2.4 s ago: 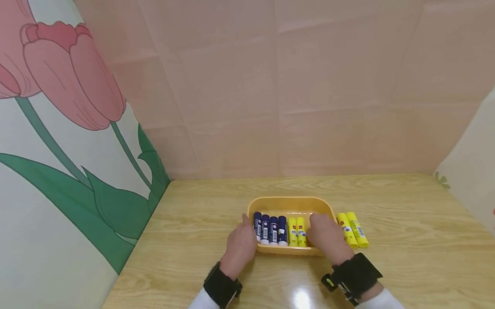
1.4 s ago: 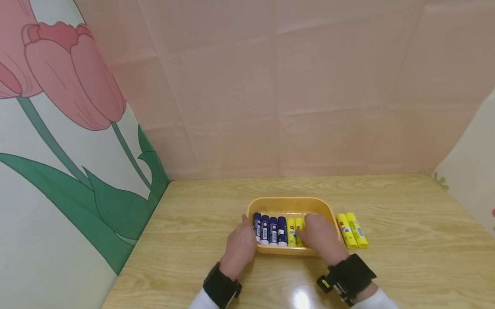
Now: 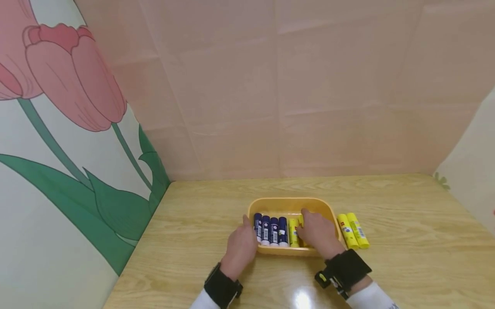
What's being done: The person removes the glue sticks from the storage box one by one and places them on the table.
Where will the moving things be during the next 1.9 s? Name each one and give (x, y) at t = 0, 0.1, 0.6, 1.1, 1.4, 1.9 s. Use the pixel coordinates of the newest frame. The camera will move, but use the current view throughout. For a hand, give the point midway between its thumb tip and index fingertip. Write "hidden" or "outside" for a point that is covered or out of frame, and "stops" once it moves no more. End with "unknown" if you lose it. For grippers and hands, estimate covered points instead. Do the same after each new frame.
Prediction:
yellow glue stick: (302, 228) (302, 228) (305, 223) (311, 218) (319, 215) (328, 211)
right hand: (313, 221) (314, 221) (314, 216) (319, 212) (326, 209) (337, 204)

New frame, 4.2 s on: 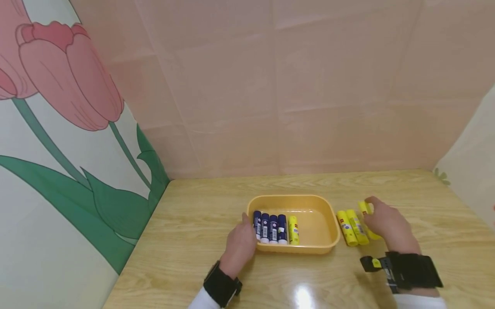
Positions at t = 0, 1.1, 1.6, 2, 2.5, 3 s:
right hand: (379, 209) (381, 217) (382, 220) (383, 218) (368, 206) (337, 209)

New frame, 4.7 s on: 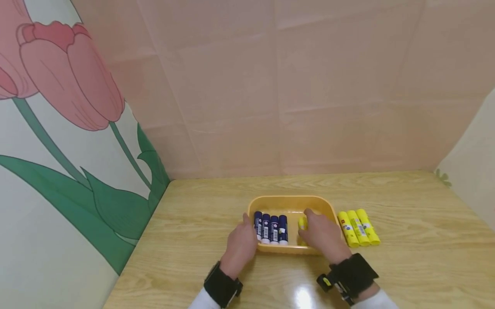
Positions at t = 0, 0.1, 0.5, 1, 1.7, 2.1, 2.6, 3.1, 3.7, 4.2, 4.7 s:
yellow glue stick: (302, 229) (303, 228) (304, 225) (305, 222) (304, 222) (307, 222) (311, 222) (318, 219) (332, 209) (350, 205) (370, 205)
right hand: (317, 224) (318, 223) (318, 219) (318, 217) (317, 218) (319, 216) (320, 215) (326, 212) (341, 201) (361, 198) (382, 199)

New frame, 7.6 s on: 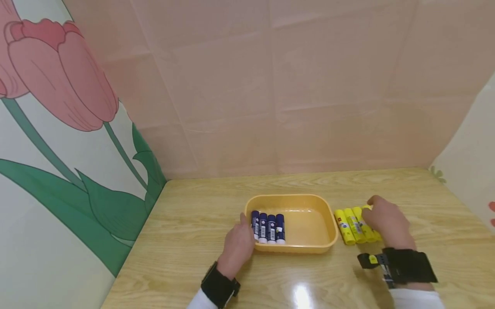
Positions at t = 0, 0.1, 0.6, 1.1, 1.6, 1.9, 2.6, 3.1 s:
left hand: (258, 220) (258, 220) (259, 220) (260, 220) (259, 219) (259, 220) (257, 217) (282, 219)

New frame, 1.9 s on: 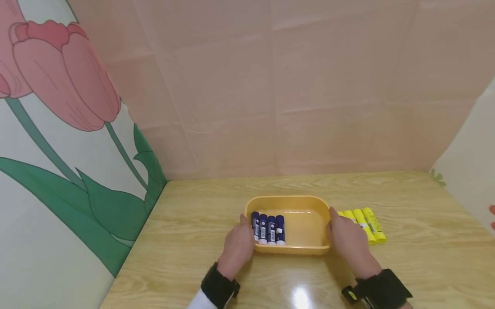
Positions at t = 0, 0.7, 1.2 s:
left hand: (258, 221) (256, 218) (280, 220)

